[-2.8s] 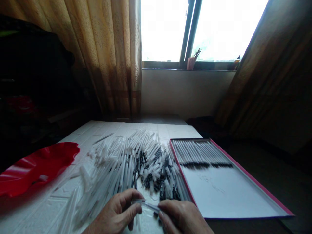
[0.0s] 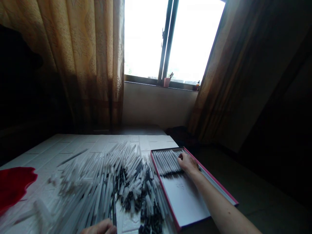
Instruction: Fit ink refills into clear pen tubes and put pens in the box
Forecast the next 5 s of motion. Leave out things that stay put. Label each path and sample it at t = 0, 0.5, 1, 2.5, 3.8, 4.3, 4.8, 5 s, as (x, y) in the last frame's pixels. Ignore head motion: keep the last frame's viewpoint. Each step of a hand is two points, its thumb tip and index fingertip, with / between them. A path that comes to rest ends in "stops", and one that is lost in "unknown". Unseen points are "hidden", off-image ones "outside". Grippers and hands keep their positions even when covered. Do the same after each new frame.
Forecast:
clear pen tube: hidden hidden hidden (141, 209) (150, 190) (146, 196) (142, 201) (141, 202)
black ink refill: hidden hidden hidden hidden hidden (104, 210) (103, 213) (102, 218)
right hand: (177, 159)/(179, 157) (174, 157)/(176, 156) (165, 162)/(163, 163) (140, 203)/(141, 207) (145, 191)/(144, 194) (139, 193)/(139, 196) (138, 199)/(136, 205) (135, 201)/(137, 205)

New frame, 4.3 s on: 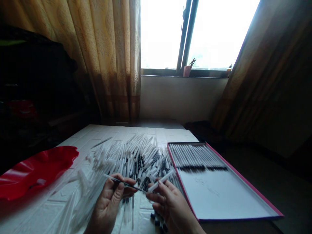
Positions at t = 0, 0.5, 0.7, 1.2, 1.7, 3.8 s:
clear pen tube: (161, 181) (157, 184) (156, 185) (152, 187) (142, 203) (141, 202)
black ink refill: (124, 183) (123, 185) (123, 189) (124, 210) hidden hidden
left hand: (124, 183)/(123, 182) (122, 187)/(122, 184) (122, 191)/(124, 189) (126, 204)/(132, 205) (131, 208)/(143, 196) unknown
right hand: (155, 177)/(155, 180) (153, 181)/(152, 187) (150, 183)/(153, 187) (151, 184)/(150, 188) (144, 198)/(138, 204) (151, 197)/(150, 196)

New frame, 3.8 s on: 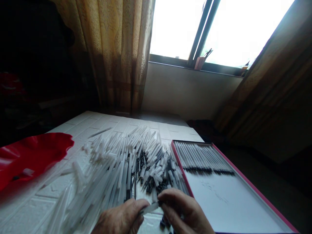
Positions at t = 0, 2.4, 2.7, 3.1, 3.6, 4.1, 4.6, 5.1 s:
small black pen tip: (160, 203) hidden (158, 208) (158, 209) (157, 206) (157, 211) stops
right hand: (161, 206)/(157, 202) (160, 206)/(164, 222) (159, 210)/(154, 203) (160, 209)/(160, 216) (160, 210)/(155, 203) (159, 210)/(160, 218) (163, 215)/(155, 209) (159, 211)/(160, 220)

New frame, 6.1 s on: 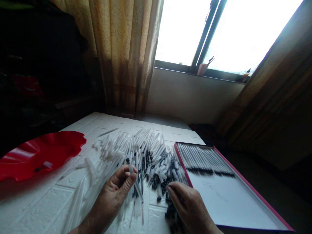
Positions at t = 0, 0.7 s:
clear pen tube: (136, 184) (160, 205)
left hand: (136, 175)/(136, 175) (156, 228)/(162, 221)
right hand: (169, 189)/(166, 194) (161, 191)/(156, 200)

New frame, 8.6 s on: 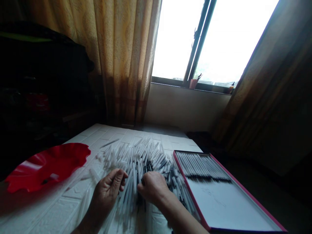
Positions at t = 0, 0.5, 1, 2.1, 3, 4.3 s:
clear pen tube: hidden (151, 208) hidden (153, 195) (154, 196) (154, 201)
black ink refill: hidden hidden (169, 179) (178, 179) (179, 177) hidden
left hand: (123, 171)/(126, 180) (144, 201)/(151, 194) unknown
right hand: (142, 185)/(143, 187) (162, 211)/(158, 213) (173, 183)/(168, 185) (193, 167)/(192, 166) (194, 166)/(192, 166) (173, 225)/(171, 227)

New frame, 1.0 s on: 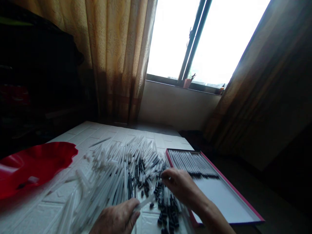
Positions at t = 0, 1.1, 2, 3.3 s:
clear pen tube: hidden (144, 195) (145, 196) (144, 202)
black ink refill: (160, 178) (169, 178) (170, 176) hidden
right hand: (164, 181)/(160, 184) (184, 166)/(183, 165) (185, 164)/(183, 164) (163, 223)/(161, 226)

